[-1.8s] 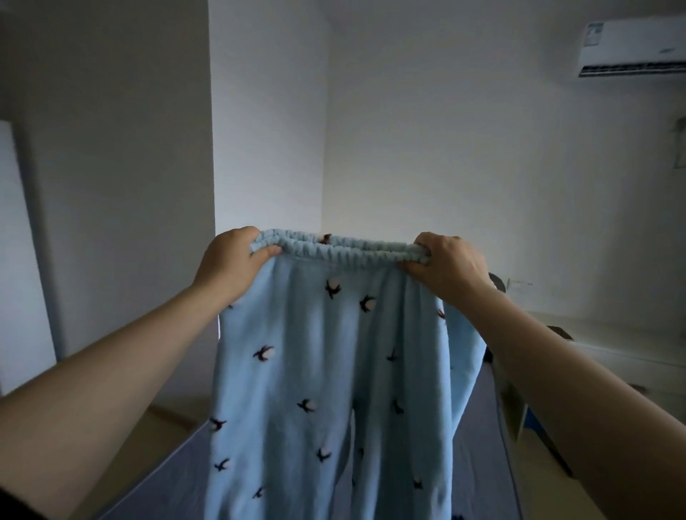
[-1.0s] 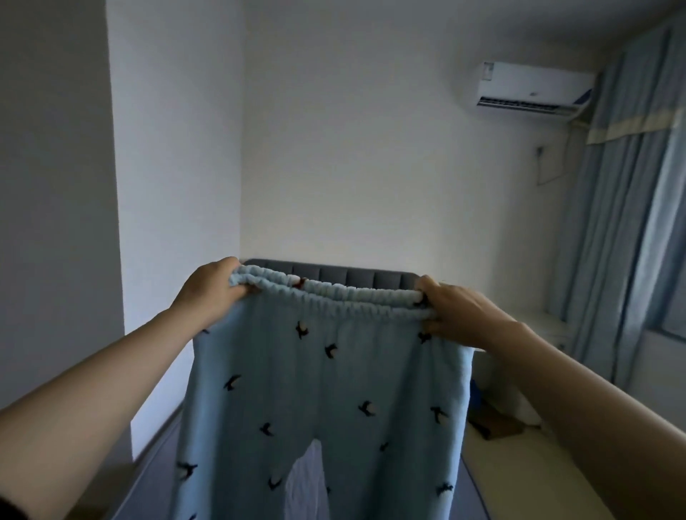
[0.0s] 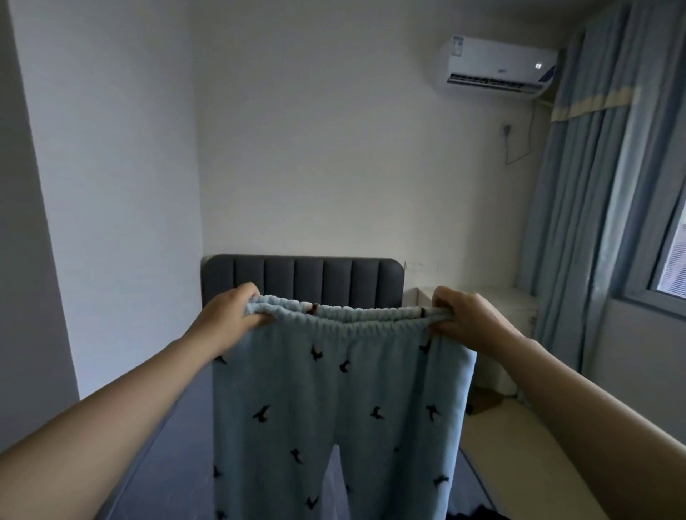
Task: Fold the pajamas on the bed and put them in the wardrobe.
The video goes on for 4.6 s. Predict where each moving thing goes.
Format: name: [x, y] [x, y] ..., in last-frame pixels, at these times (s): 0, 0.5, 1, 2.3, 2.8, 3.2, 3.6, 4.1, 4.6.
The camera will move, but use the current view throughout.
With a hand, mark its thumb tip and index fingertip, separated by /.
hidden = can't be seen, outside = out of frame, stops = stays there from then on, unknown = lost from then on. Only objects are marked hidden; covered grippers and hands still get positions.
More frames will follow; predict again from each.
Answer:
light blue patterned fleece pajama pants: [338, 413] [341, 436] [341, 443] [318, 476] [341, 488] [345, 451] [323, 439] [269, 443] [271, 460]
left hand: [271, 313]/[251, 307] [275, 342]/[262, 349] [314, 348]/[311, 343] [285, 383]/[295, 356] [290, 392]/[301, 369] [292, 355]/[302, 330] [273, 331]/[282, 303] [285, 356]/[277, 275] [287, 328]/[260, 329]
right hand: [434, 323]/[440, 313] [415, 336]/[421, 347] [391, 348]/[374, 346] [349, 409]/[376, 437] [385, 390]/[385, 388] [374, 346]/[387, 335] [381, 332]/[382, 319] [298, 321]/[294, 308] [317, 352]/[325, 339]

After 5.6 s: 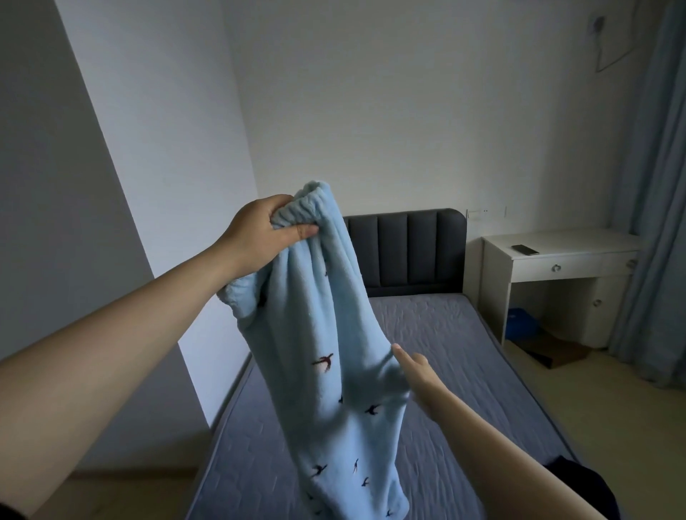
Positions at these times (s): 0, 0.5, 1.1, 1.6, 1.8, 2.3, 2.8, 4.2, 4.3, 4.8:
light blue patterned fleece pajama pants: [332, 370] [357, 384] [397, 394] [451, 402] [490, 405] [615, 442] outside outside stops
left hand: [316, 225]/[299, 228] [289, 256]/[280, 256] [320, 284]/[307, 282] [445, 269]/[430, 269] [504, 261]/[490, 259] [554, 285]/[530, 289] [319, 489]/[306, 495] outside outside outside
right hand: [394, 345]/[406, 358] [431, 355]/[431, 343] [472, 376]/[487, 374] [557, 399]/[578, 410] [616, 411]/[632, 416] outside [447, 503]/[445, 507] outside outside outside

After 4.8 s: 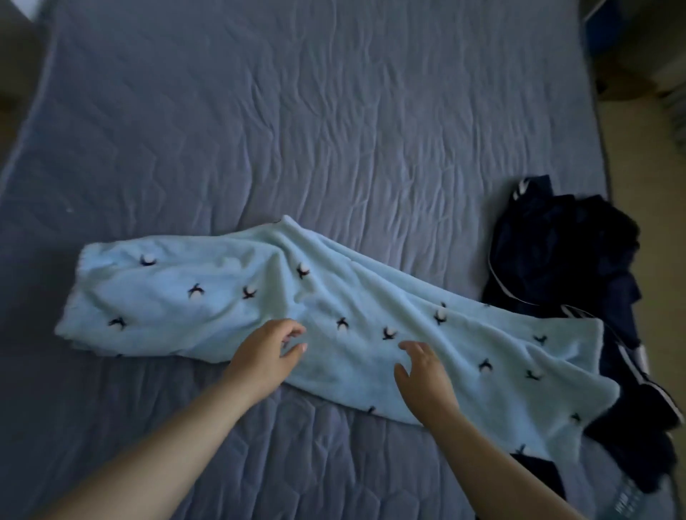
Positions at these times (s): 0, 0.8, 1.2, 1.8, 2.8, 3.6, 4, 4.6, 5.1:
light blue patterned fleece pajama pants: [343, 327] [343, 327] [367, 335] [372, 322] [382, 318] [393, 354] [389, 360] [411, 359] [388, 358]
left hand: [306, 341]/[304, 329] [553, 382]/[546, 358] [565, 383]/[555, 361] [549, 338]/[542, 337] [550, 349]/[543, 345] [555, 306]/[556, 308] [580, 340]/[580, 320] [626, 339]/[627, 341] [567, 363]/[560, 341]
right hand: [398, 361]/[401, 340] [651, 416]/[651, 415] [621, 412]/[620, 421] [628, 412]/[633, 432] [621, 411]/[621, 427] [620, 379]/[611, 378] [595, 404]/[583, 407] [625, 425]/[623, 436] [598, 436]/[599, 440]

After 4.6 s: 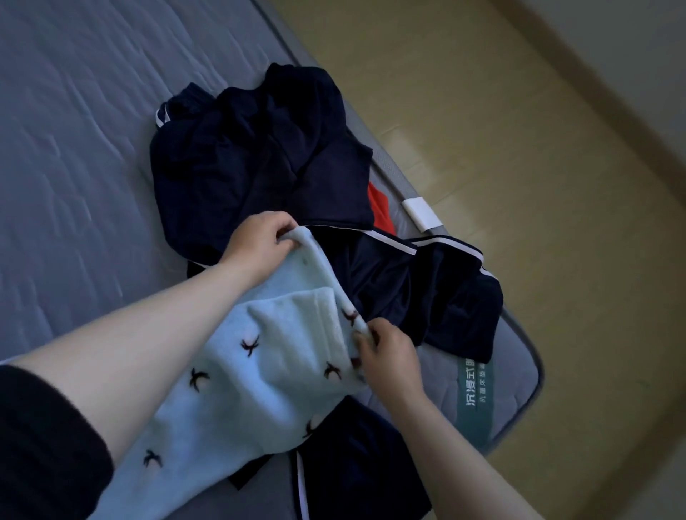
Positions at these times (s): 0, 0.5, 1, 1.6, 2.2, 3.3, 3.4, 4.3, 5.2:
light blue patterned fleece pajama pants: [209, 391] [187, 413] [111, 460] [154, 412] [170, 396] [42, 451] outside outside outside
left hand: [296, 236]/[301, 236] [258, 314]/[253, 288] [190, 303]/[181, 296] [186, 322]/[179, 309] [185, 300]/[172, 310] [208, 375]/[201, 351] [182, 380]/[178, 358] outside outside
right hand: [360, 329]/[365, 343] [320, 380]/[335, 375] [317, 307]/[335, 328] [311, 261]/[322, 275] [316, 289]/[335, 301] [302, 272]/[300, 274] [281, 270]/[278, 271] outside outside

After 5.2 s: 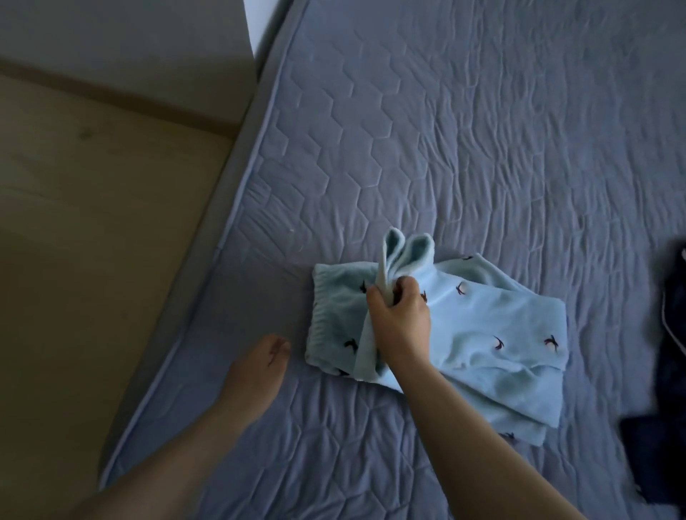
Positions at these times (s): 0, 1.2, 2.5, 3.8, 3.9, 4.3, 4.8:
light blue patterned fleece pajama pants: [450, 338] [428, 336] [473, 298] [458, 352] [466, 365] [467, 366] [483, 370]
left hand: [283, 343]/[285, 357] [252, 357]/[258, 365] [507, 297]/[505, 282] [479, 405]/[471, 382] [495, 417]/[489, 394] [500, 415]/[487, 383] [490, 399]/[479, 376]
right hand: [375, 286]/[390, 298] [316, 324]/[346, 308] [615, 328]/[601, 313] [554, 402]/[569, 395] [565, 414]/[581, 409] [593, 406]/[589, 414] [576, 406]/[581, 399]

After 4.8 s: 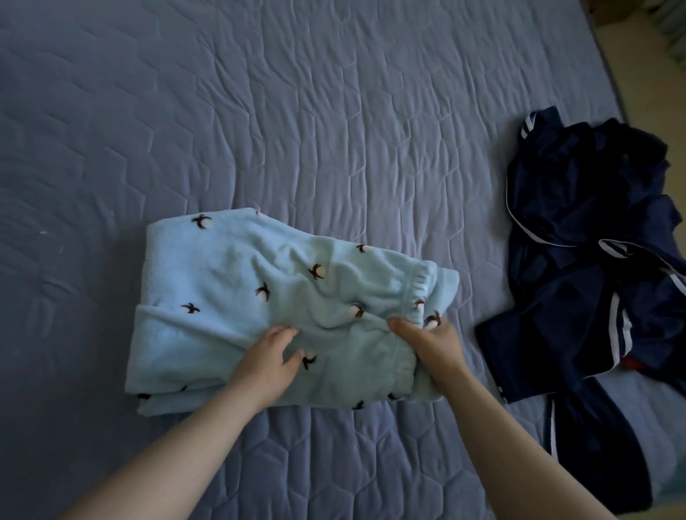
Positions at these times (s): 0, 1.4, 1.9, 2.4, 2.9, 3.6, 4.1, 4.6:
light blue patterned fleece pajama pants: [284, 316] [177, 306] [184, 311] [187, 315] [185, 309] [204, 311] [210, 313] [188, 321]
left hand: [302, 346]/[298, 323] [107, 327]/[140, 346] [180, 359]/[169, 341] [151, 368]/[122, 389] [144, 352]/[130, 287] [234, 316]/[231, 272] [194, 326]/[132, 301] [161, 339]/[143, 317]
right hand: [391, 323]/[402, 313] [165, 364]/[151, 355] [208, 275]/[217, 247] [167, 219]/[180, 227] [267, 342]/[268, 330] [275, 401]/[276, 409] [238, 343]/[259, 334] [222, 340]/[247, 320]

